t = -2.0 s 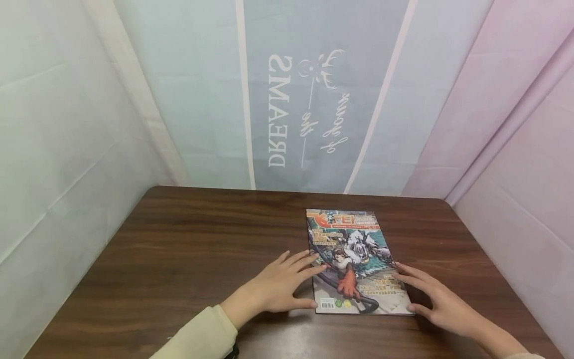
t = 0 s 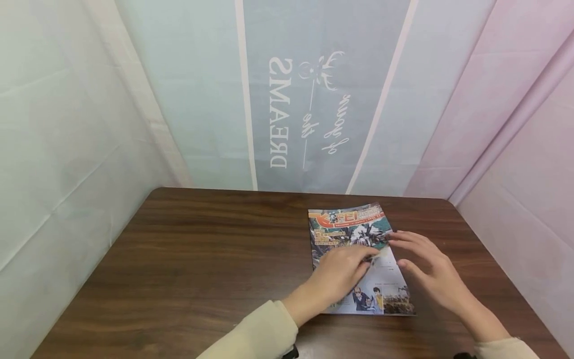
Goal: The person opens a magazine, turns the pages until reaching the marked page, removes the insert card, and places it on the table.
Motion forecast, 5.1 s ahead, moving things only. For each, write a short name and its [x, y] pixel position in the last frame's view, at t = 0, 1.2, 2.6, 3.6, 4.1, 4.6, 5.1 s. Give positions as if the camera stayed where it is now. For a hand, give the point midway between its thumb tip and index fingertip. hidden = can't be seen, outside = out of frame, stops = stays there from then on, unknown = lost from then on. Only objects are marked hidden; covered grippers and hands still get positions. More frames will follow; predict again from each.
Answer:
illustrated magazine: [354, 259] [318, 258] [315, 259] stops
left hand: [381, 260] [248, 261] [233, 289] [243, 290] [277, 277] [314, 268] [351, 262]
right hand: [400, 254] [398, 283] [401, 298] [399, 273] [392, 263] [390, 261] [387, 255]

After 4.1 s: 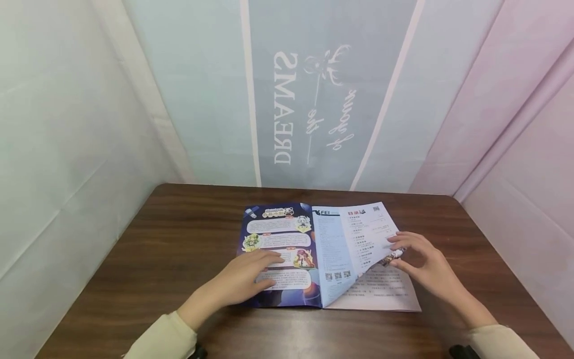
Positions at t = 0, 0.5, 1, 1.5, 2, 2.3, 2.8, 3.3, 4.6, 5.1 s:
left hand: [282, 274] [320, 265] [357, 259] [383, 254] [379, 252] [357, 244] [303, 244] [258, 252] [244, 284] [245, 285]
right hand: [399, 260] [396, 258] [393, 253] [392, 254] [391, 247] [396, 243] [406, 265] [413, 283] [409, 297] [408, 292]

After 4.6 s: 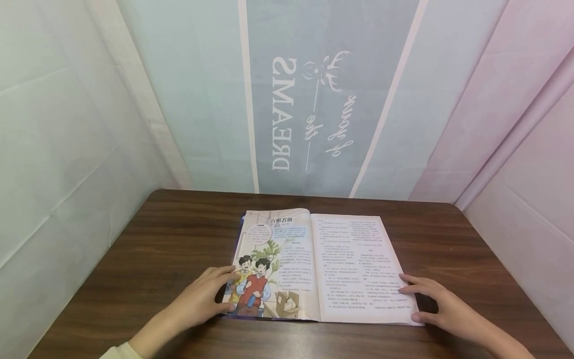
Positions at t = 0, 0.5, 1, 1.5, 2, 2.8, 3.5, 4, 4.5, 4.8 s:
left hand: [240, 296] [241, 297] [259, 288] [297, 276] [353, 277] [377, 265] [353, 251] [308, 247] [267, 251] [254, 258]
right hand: [411, 308] [410, 303] [410, 285] [401, 266] [393, 261] [385, 257] [397, 250] [395, 270] [402, 280] [405, 289]

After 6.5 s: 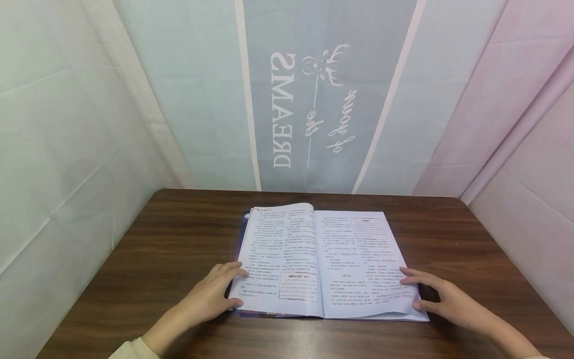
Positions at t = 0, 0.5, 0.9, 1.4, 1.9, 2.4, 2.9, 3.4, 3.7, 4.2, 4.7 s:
left hand: [248, 292] [248, 293] [248, 294] [272, 282] [328, 273] [365, 269] [371, 260] [355, 252] [335, 249] [295, 248] [272, 252]
right hand: [411, 296] [410, 290] [411, 284] [406, 270] [394, 256] [385, 253] [377, 251] [383, 241] [384, 246] [392, 262] [400, 277]

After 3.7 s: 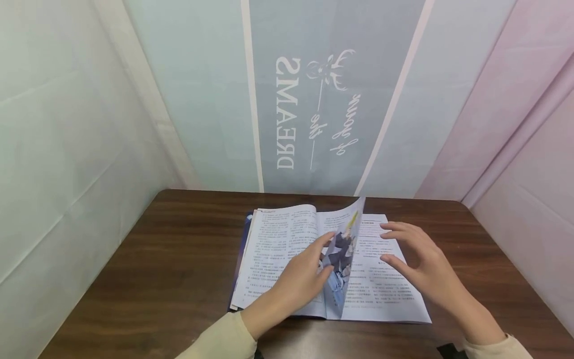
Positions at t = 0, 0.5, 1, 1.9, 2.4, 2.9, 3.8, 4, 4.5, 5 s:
left hand: [339, 251] [299, 250] [277, 254] [257, 276] [252, 286] [252, 287] [257, 284] [273, 284] [316, 281] [353, 267]
right hand: [387, 249] [395, 264] [403, 279] [412, 300] [414, 303] [412, 302] [408, 281] [404, 271] [393, 258] [374, 251]

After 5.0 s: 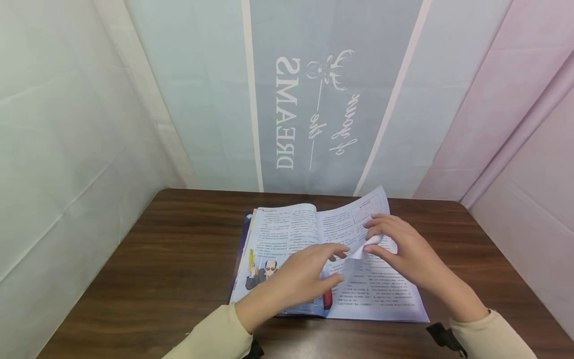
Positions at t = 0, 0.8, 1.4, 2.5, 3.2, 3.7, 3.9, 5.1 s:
left hand: [352, 265] [355, 247] [321, 237] [266, 256] [251, 272] [249, 288] [247, 291] [249, 293]
right hand: [373, 249] [368, 239] [379, 255] [412, 283] [413, 299] [411, 304] [411, 305] [406, 288]

